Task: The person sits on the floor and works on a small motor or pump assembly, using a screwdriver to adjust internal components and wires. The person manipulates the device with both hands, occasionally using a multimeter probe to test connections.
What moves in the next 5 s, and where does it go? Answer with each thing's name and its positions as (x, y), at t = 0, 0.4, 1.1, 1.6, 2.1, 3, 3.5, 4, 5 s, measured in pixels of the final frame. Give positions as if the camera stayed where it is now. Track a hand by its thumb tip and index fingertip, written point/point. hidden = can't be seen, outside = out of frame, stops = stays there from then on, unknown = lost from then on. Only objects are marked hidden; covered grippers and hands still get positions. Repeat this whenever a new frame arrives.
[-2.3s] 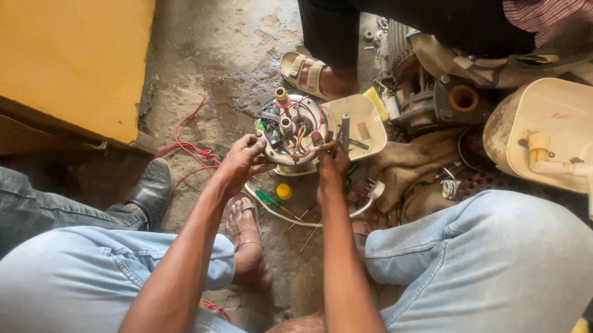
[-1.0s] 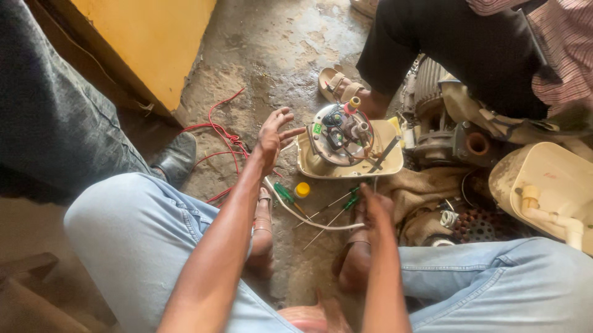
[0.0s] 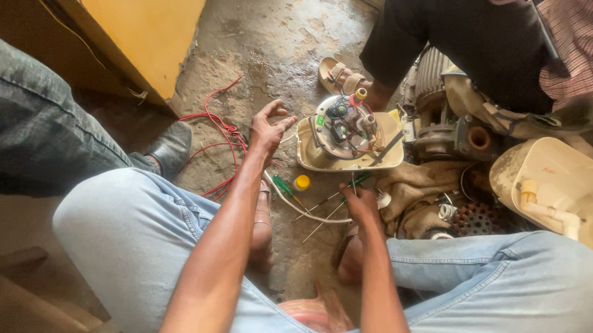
small steel wrench: (354, 186) (353, 187) (334, 180) (313, 166) (322, 166) (345, 168) hidden hidden hidden
left hand: (295, 121)/(280, 101) (297, 119)/(290, 127) (315, 119)/(308, 123) (318, 135)/(317, 144) (323, 131)/(324, 135) (324, 131)/(323, 131) (327, 140)/(322, 129) (322, 142)/(325, 138) (326, 142)/(320, 139)
right hand: (342, 186)/(343, 196) (341, 187)/(343, 196) (335, 180)/(328, 181) (319, 154)/(306, 156) (323, 157)/(315, 161) (337, 173)/(337, 173) (360, 148)/(370, 150) (365, 148)/(368, 141) (355, 148)/(361, 142)

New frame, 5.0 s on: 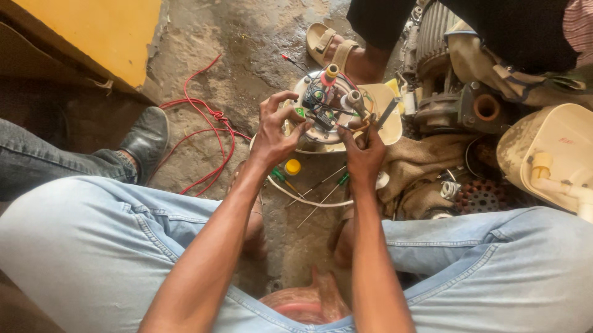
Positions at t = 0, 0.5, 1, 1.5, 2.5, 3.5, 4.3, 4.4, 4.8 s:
round metal motor assembly with wires and pipes: (328, 106) (327, 105) (332, 107) (323, 108) (314, 110) (317, 109) (317, 108) (319, 110) (317, 118)
small steel wrench: hidden hidden hidden hidden (349, 80) (352, 79) (355, 82) (355, 84) (359, 95)
left hand: (308, 127)/(301, 124) (305, 129)/(309, 123) (302, 111)/(296, 102) (301, 83)/(309, 78) (297, 82)/(291, 80) (299, 79)/(300, 76) (302, 78)/(299, 76) (301, 77)/(296, 77) (293, 73)/(293, 70)
right hand: (341, 131)/(348, 123) (348, 131)/(352, 124) (347, 130)/(356, 122) (346, 135)/(350, 126) (345, 94)/(347, 86) (345, 91)/(347, 87) (347, 91)/(347, 79) (348, 94)/(349, 85) (349, 101)/(354, 90)

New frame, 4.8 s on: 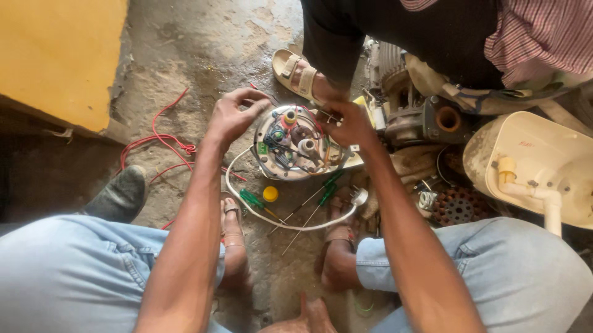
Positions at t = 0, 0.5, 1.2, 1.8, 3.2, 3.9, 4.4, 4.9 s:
round metal motor assembly with wires and pipes: (292, 142) (297, 136) (286, 130) (286, 133) (285, 135) (290, 134) (293, 133) (296, 131)
small steel wrench: (330, 117) (338, 124) (323, 139) (313, 152) (310, 154) (339, 84) (332, 95) (326, 105)
left hand: (262, 104)/(262, 100) (281, 165)/(282, 170) (267, 162)/(281, 159) (271, 161)/(278, 154) (266, 161)/(273, 151) (274, 158)/(273, 147) (278, 157)/(274, 148) (280, 155)/(275, 151)
right hand: (320, 123)/(324, 112) (329, 132)/(334, 124) (312, 152)/(319, 149) (303, 157)/(311, 153) (298, 163)/(304, 156) (321, 97)/(325, 92) (311, 118)/(316, 105) (314, 118)/(312, 110)

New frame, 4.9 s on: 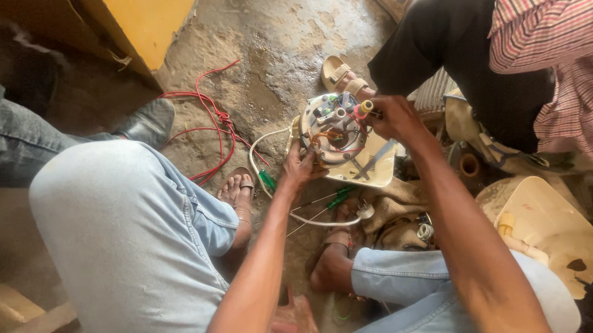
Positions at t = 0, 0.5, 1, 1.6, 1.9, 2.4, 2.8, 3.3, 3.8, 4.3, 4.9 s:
small steel wrench: (375, 114) (378, 120) (381, 125) (379, 124) (380, 125) (381, 125) (380, 126) hidden hidden hidden hidden

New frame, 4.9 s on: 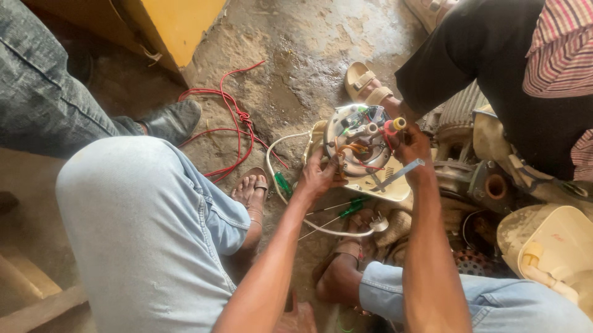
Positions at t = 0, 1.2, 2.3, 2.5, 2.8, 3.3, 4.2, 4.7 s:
small steel wrench: hidden (334, 106) (329, 106) (329, 107) (326, 106) (325, 103) (310, 93) (320, 110)
left hand: (337, 154)/(334, 145) (333, 157)/(334, 152) (333, 155)/(323, 148) (332, 158)/(326, 150) (334, 155)/(324, 146) (332, 155)/(326, 150) (333, 154)/(329, 150) (335, 161)/(330, 157)
right hand: (384, 135)/(385, 128) (341, 106)/(344, 107) (331, 107)/(337, 103) (332, 107)/(341, 103) (327, 109)/(330, 100) (331, 107)/(342, 104) (313, 110)/(324, 107) (324, 147)/(332, 145)

